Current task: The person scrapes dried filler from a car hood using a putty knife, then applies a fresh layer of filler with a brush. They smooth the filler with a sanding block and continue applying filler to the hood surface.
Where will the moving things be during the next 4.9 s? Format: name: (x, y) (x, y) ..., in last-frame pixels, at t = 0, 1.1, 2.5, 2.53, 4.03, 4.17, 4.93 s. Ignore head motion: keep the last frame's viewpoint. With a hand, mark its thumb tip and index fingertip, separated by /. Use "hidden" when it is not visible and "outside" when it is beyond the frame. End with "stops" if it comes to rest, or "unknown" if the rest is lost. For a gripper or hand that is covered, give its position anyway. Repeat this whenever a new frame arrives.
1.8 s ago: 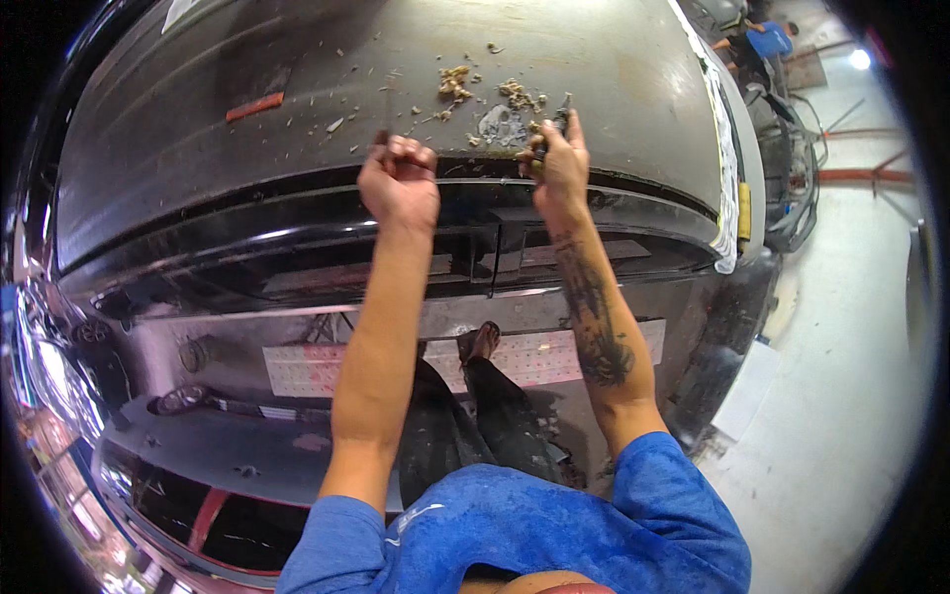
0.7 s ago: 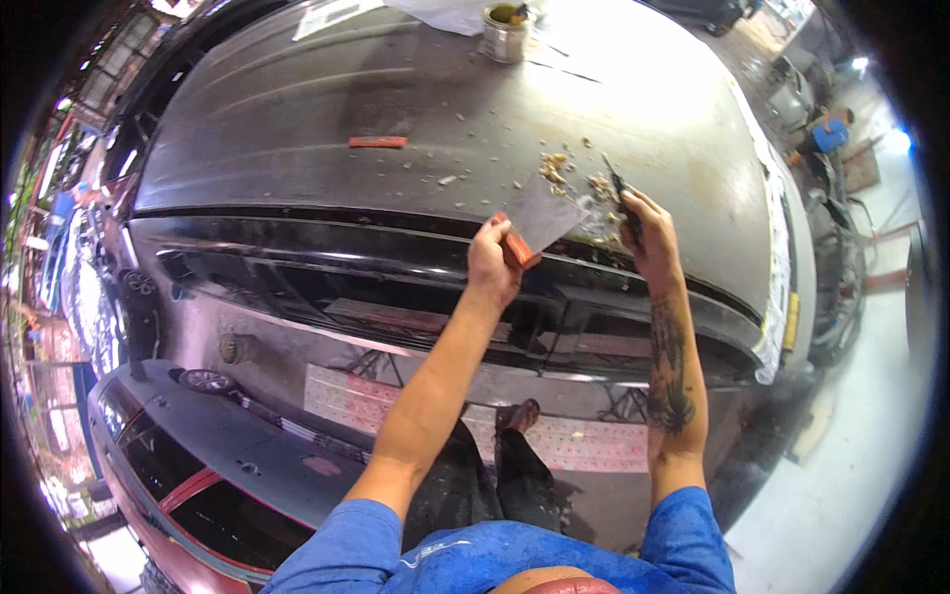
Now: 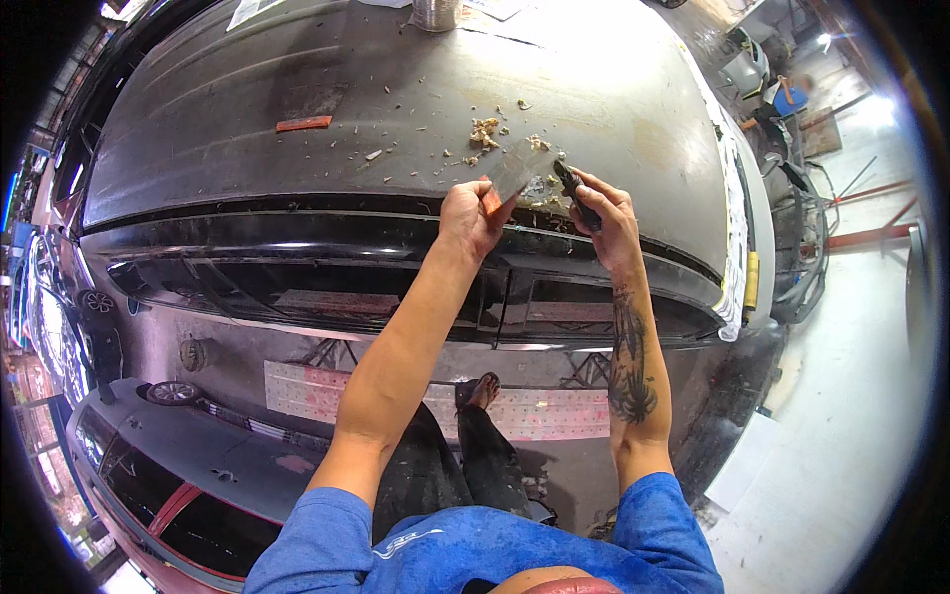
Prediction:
wide metal scraper with orange grip: (512, 175) (516, 174) (431, 131) (430, 131) (294, 325) (290, 333) (293, 301)
narrow putty knife with black and yellow handle: (574, 193) (565, 224) (558, 191) (560, 192) (256, 122) (249, 136) (256, 140)
wide metal scraper with orange grip: (306, 105) (306, 105) (306, 105) (306, 105) (306, 105) (306, 105) (355, 86)
left hand: (486, 179)/(499, 175) (481, 168)/(486, 165) (410, 126)/(395, 100) (407, 127)/(392, 102) (268, 343)/(272, 337) (267, 349)/(271, 342) (260, 314)/(266, 297)
right hand: (580, 190)/(567, 172) (582, 202)/(568, 222) (580, 222)/(560, 189) (582, 224)/(563, 191) (283, 133)/(264, 115) (279, 142)/(275, 104) (377, 95)/(363, 82)

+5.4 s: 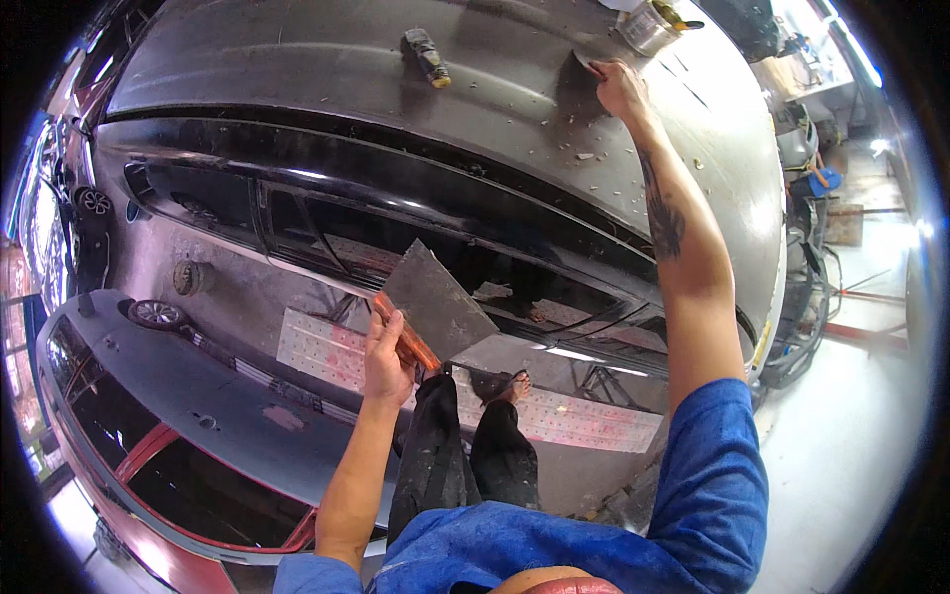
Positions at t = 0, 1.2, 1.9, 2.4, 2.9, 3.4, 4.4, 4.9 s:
wide metal scraper with orange grip: (432, 304) (428, 322) (449, 307) (529, 313) (568, 317) (606, 278) (641, 231) (627, 211)
wide metal scraper with orange grip: (591, 67) (518, 125) (624, 188) (634, 126) (626, 171) (702, 187) (707, 221) (706, 190)
pile of dried filler scrapings: (681, 192) (681, 192) (681, 192) (681, 192) (681, 192) (681, 192) (690, 240) (710, 239)
left hand: (394, 313)/(392, 288) (392, 331)/(392, 308) (412, 314)/(413, 290) (497, 326)/(486, 297) (539, 330)/(532, 304) (590, 291)/(574, 261) (635, 235)/(625, 220) (619, 213)/(615, 199)
right hand: (599, 82)/(589, 69) (552, 139)/(531, 119) (625, 207)/(612, 187) (639, 119)/(624, 103) (624, 169)/(606, 150) (706, 190)/(696, 175) (695, 216)/(688, 199) (696, 182)/(686, 177)

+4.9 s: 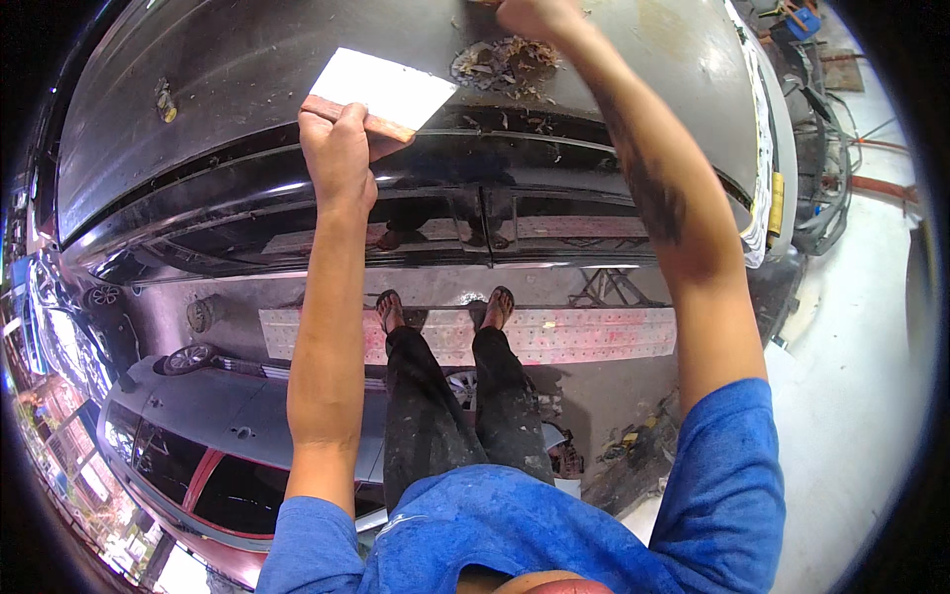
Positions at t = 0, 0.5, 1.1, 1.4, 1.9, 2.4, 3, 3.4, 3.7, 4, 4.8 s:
wide metal scraper with orange grip: (378, 94) (383, 92) (442, 62) (436, 64) (407, 40) (392, 29) outside (356, 39) (312, 105) (311, 107) (343, 109)
wide metal scraper with orange grip: (487, 3) (624, 16) (517, 46) (500, 44) (456, 31) (557, 1) (528, 45) outside outside (471, 37) (505, 64)
pile of dried filler scrapings: (522, 59) (522, 59) (479, 61) (462, 58) (402, 32) (386, 17) outside (337, 20) (293, 100) (292, 104) (329, 102)
left hand: (360, 104)/(357, 91) (359, 92)/(362, 83) (431, 47)/(407, 38) (418, 60)/(401, 47) (382, 46)/(378, 39) (356, 38)/(358, 25) outside (309, 39)/(315, 21) (269, 118)/(278, 90) (271, 126)/(277, 104) (304, 122)/(312, 98)
right hand: (517, 6)/(504, 7) (624, 18)/(627, 10) (525, 28)/(518, 20) (496, 20)/(497, 22) (489, 41)/(466, 21) (570, 17)/outside (509, 26)/(475, 30) outside outside (509, 45)/(487, 32) (544, 82)/(522, 67)

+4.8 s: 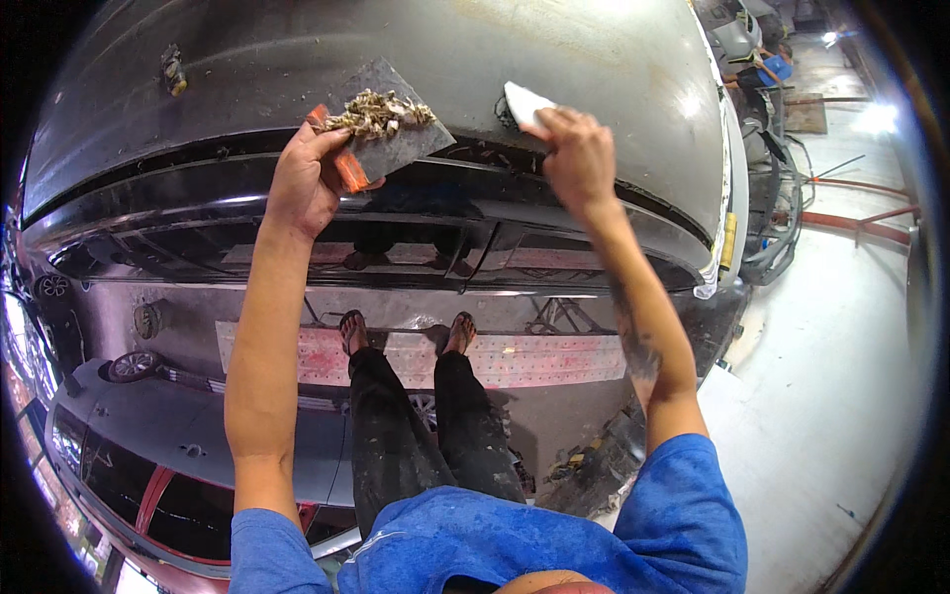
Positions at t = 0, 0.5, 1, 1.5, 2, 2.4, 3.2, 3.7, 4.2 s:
wide metal scraper with orange grip: (380, 123) (392, 118) (360, 117) (331, 127) (331, 131) (325, 130) (323, 127) (316, 126) (342, 119)
wide metal scraper with orange grip: (528, 107) (636, 135) (577, 78) (636, 156) (580, 116) (543, 118) (613, 144) (521, 85) (697, 219)
pile of dried filler scrapings: (378, 114) (392, 111) (357, 108) (328, 120) (326, 121) (320, 121) (316, 120) (311, 118) (338, 109)
left hand: (338, 128)/(346, 104) (357, 123)/(362, 100) (323, 124)/(325, 101) (290, 141)/(296, 114) (288, 140)/(295, 110) (280, 141)/(289, 112) (276, 139)/(284, 111) (274, 139)/(283, 109) (293, 129)/(302, 100)
right hand: (561, 130)/(544, 112) (644, 146)/(637, 136) (576, 93)/(574, 102) (647, 148)/(651, 173) (592, 112)/(589, 120) (556, 111)/(556, 119) (622, 125)/(619, 137) (539, 70)/(540, 91) (708, 212)/(707, 211)

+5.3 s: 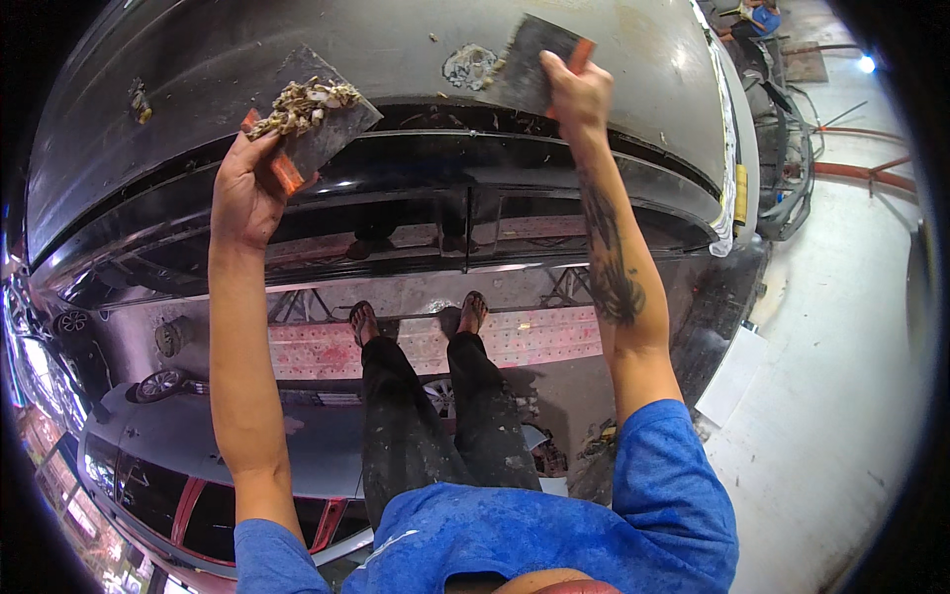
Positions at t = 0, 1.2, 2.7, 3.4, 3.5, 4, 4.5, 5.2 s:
wide metal scraper with orange grip: (310, 114) (311, 128) (390, 58) (309, 61) (322, 51) (321, 34) (292, 38) (302, 32)
wide metal scraper with orange grip: (534, 65) (529, 16) (469, 59) outside outside (485, 13) outside (410, 31)
pile of dried filler scrapings: (306, 105) (319, 122) (398, 54) (328, 49) (334, 43) (347, 21) (315, 21) (331, 16)
left hand: (262, 133)/(272, 103) (286, 143)/(284, 119) (368, 66)/(357, 50) (282, 77)/(273, 56) (298, 76)/(286, 58) (300, 60)/(287, 28) (263, 55)/(256, 37) (257, 54)/(268, 29)
right hand: (547, 54)/(553, 78) (535, 1)/(534, 8) (488, 72)/(462, 44) outside outside (494, 33)/(489, 36) (544, 13)/outside (382, 23)/(339, 38)

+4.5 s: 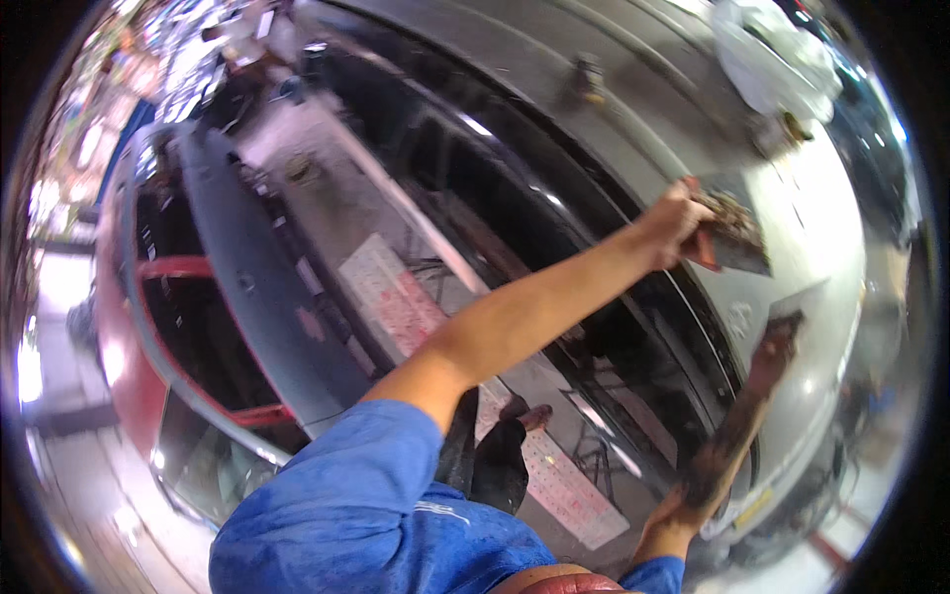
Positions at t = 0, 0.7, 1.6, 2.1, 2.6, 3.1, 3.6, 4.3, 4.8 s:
wide metal scraper with orange grip: (727, 226) (741, 241) (673, 59) (744, 25) (747, 25) (742, 6) (685, 47) (637, 148) (700, 286)
wide metal scraper with orange grip: (794, 312) (754, 285) (717, 176) (711, 181) (705, 185) (705, 185) (714, 188) (734, 283) (732, 380)
pile of dried filler scrapings: (730, 220) (741, 235) (675, 50) (748, 23) (753, 49) hidden hidden hidden hidden
left hand: (714, 215)/(712, 191) (722, 220)/(730, 210) (653, 40)/(661, 46) (727, 10)/(733, 19) (741, 19)/(750, 8) (746, 1)/outside (677, 59)/(676, 58) (629, 171)/(634, 183) (679, 326)/(693, 322)
right hand: (786, 319)/(792, 295) (749, 264)/(732, 248) (731, 184)/(753, 194) (718, 190)/(743, 196) (709, 192)/(737, 199) (712, 192)/(739, 198) (728, 200)/(741, 201) (728, 309)/(745, 291) (745, 407)/(759, 384)

